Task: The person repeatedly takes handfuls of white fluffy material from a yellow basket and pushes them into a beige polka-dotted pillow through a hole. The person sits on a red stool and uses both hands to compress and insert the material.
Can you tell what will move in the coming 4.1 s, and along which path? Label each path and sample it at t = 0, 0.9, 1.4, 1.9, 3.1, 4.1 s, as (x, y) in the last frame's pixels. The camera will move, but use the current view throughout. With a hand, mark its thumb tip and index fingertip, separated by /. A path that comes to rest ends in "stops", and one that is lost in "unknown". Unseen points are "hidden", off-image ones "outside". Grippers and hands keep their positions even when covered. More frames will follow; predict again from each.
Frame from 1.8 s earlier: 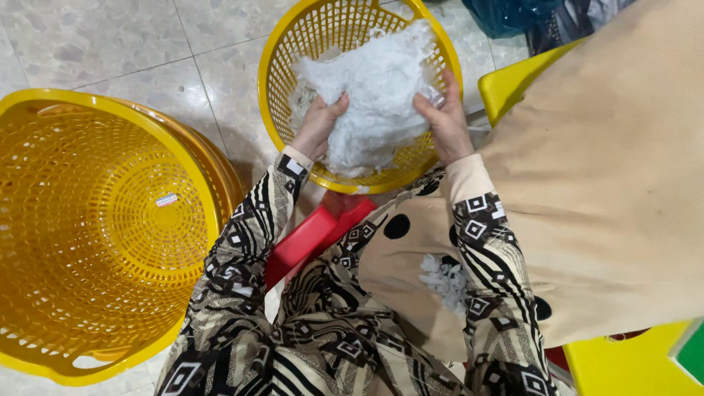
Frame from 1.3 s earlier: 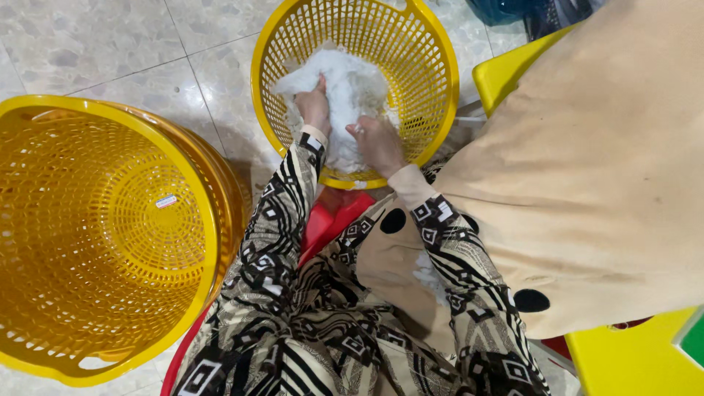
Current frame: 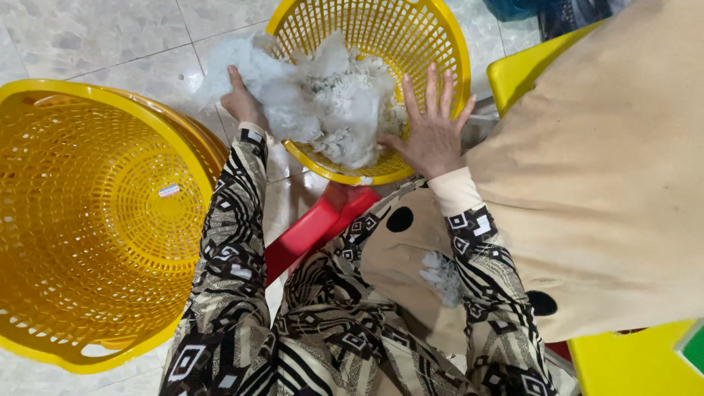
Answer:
fluffy white stuffing wad: (262, 86) (377, 89) (377, 124) (323, 114) (359, 98) (274, 60)
left hand: (231, 65)/(249, 88) (373, 104)/(350, 54) (372, 78)/(368, 61) outside/(269, 7) (331, 61)/(336, 57) unknown
right hand: (377, 138)/(410, 72) (371, 125)/(379, 102) (365, 110)/(371, 98) (351, 129)/(362, 141) (362, 98)/(362, 82) (388, 152)/(394, 128)

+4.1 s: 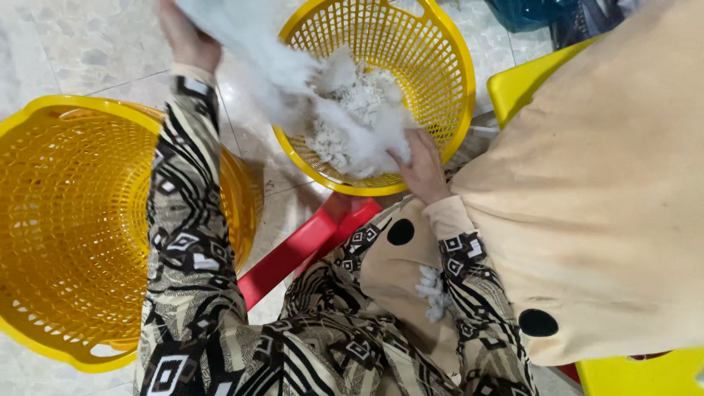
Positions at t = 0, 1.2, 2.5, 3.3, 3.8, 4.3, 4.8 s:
fluffy white stuffing wad: (280, 72) (335, 93) (399, 99) (417, 111) (345, 121) (351, 114) (365, 97)
right hand: (395, 155)/(400, 131) (358, 136)/(362, 137) (395, 122)/(401, 104) (480, 29)/(469, 38) (447, 89)/(469, 57) (396, 102)/(398, 65) (388, 108)/(378, 95)

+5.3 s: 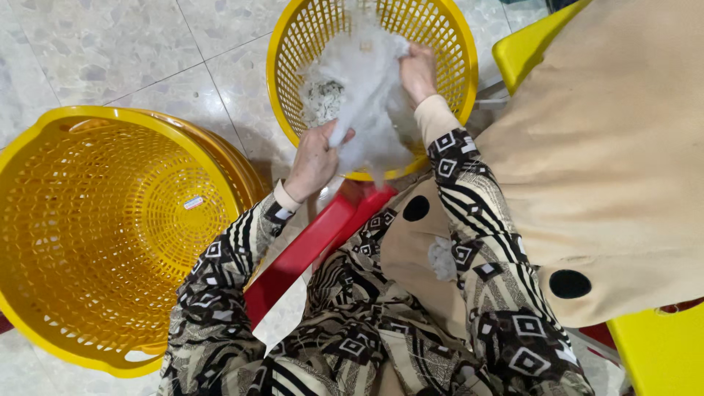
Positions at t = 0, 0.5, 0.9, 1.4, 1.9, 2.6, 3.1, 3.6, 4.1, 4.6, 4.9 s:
fluffy white stuffing wad: (368, 93) (329, 106) (351, 82) (389, 80) (394, 90) (359, 120) (365, 125) (454, 64) (363, 77) (404, 92) (404, 92)
beige polka-dotted pillow: (594, 174) (594, 174) (594, 174) (594, 174) (594, 174) (594, 174) (594, 174) (594, 174) (594, 174) (647, 259) (662, 278)
small grey-white stuffing tuft: (442, 259) (442, 259) (442, 259) (442, 259) (442, 259) (442, 259) (442, 259) (442, 259) (442, 259) (519, 276) (556, 285)
left hand: (340, 142)/(350, 130) (274, 168)/(267, 137) (305, 76)/(277, 51) (394, 115)/(370, 67) (382, 111)/(380, 109) (323, 134)/(327, 128) (325, 105)/(338, 98) (279, 76)/(288, 82) (331, 37)/(310, 41) (478, 266)/(514, 247) (456, 225)/(479, 223)
right hand: (403, 59)/(397, 52) (432, 64)/(439, 62) (428, 93)/(439, 86) (388, 84)/(386, 76) (400, 44)/(412, 58) (428, 76)/(455, 64) (392, 93)/(375, 76) (466, 71)/(461, 53) (458, 154)/(472, 97) (543, 280)/(571, 266) (511, 275)/(544, 259)

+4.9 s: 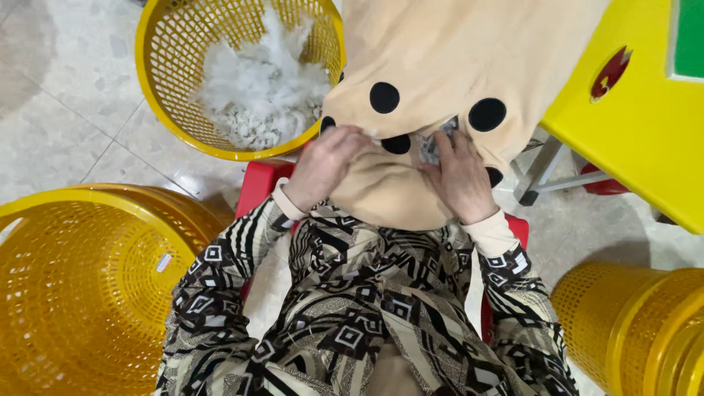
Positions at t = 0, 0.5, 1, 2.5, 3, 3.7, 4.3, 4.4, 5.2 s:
beige polka-dotted pillow: (445, 77) (444, 81) (451, 95) (430, 113) (463, 133) (446, 111) (462, 127) (458, 129) (466, 124)
small grey-white stuffing tuft: (361, 137) (314, 74) hidden hidden hidden hidden hidden hidden hidden
left hand: (347, 153)/(362, 139) (335, 111)/(321, 81) (394, 184)/(390, 125) (428, 189)/(436, 162) (431, 160)/(440, 137) (378, 149)/(371, 111) (415, 167)/(432, 142) (423, 180)/(446, 151) (407, 188)/(415, 173)
right hand: (425, 167)/(438, 134) (448, 145)/(453, 131) (439, 146)/(432, 120) (444, 187)/(445, 177) (470, 176)/(487, 151) (404, 129)/(401, 113) (413, 199)/(422, 180) (416, 203)/(418, 185) (417, 183)/(430, 141)

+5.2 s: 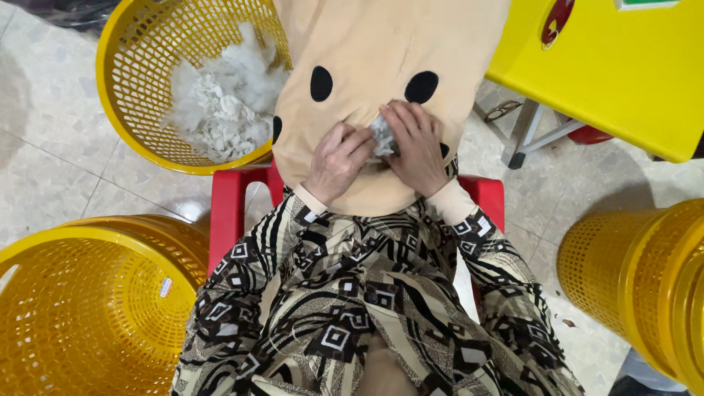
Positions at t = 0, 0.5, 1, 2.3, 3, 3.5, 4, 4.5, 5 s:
dense white stuffing clump: hidden hidden hidden hidden hidden hidden hidden (389, 121) (402, 113)
left hand: (370, 157)/(374, 141) (357, 149)/(372, 138) (360, 156)/(363, 148) (344, 159)/(352, 152) (416, 154)/(425, 125) (363, 133)/(368, 138) (359, 146)/(361, 152) (391, 157)/(401, 102) (378, 121)/(389, 96)
right hand: (384, 152)/(385, 108) (376, 136)/(376, 113) (389, 133)/(385, 110) (406, 127)/(411, 114) (443, 154)/(442, 143) (376, 122)/(380, 95) (384, 107)/(384, 92) (417, 125)/(406, 107) (439, 118)/(446, 118)

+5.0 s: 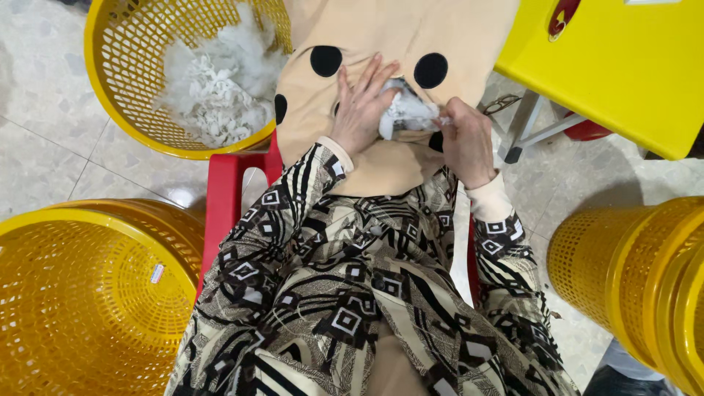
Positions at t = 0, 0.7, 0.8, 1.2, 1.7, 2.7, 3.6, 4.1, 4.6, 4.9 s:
beige polka-dotted pillow: (393, 61) (397, 54) (391, 53) (392, 56) (380, 52) (383, 52) (378, 49) (381, 51) (380, 49) (387, 54)
dense white stuffing clump: (407, 110) (369, 120) (369, 120) (371, 102) (397, 83) (376, 80) (381, 60) (364, 96) (371, 130) (383, 149)
left hand: (380, 117)/(393, 92) (351, 148)/(355, 108) (339, 135)/(346, 103) (369, 148)/(363, 71) (378, 148)/(349, 49) (371, 83)/(361, 66) (382, 61)/(362, 36) (353, 98)/(351, 70) (357, 150)/(362, 141) (367, 170)/(378, 164)
right hand: (444, 116)/(451, 117) (301, 64)/outside (341, 59)/(326, 20) (373, 111)/(391, 70) (403, 75)/(408, 45) (386, 128)/(430, 57) (377, 135)/(388, 125) (420, 116)/(423, 110) (423, 104)/(428, 104) (393, 86)/(388, 71)

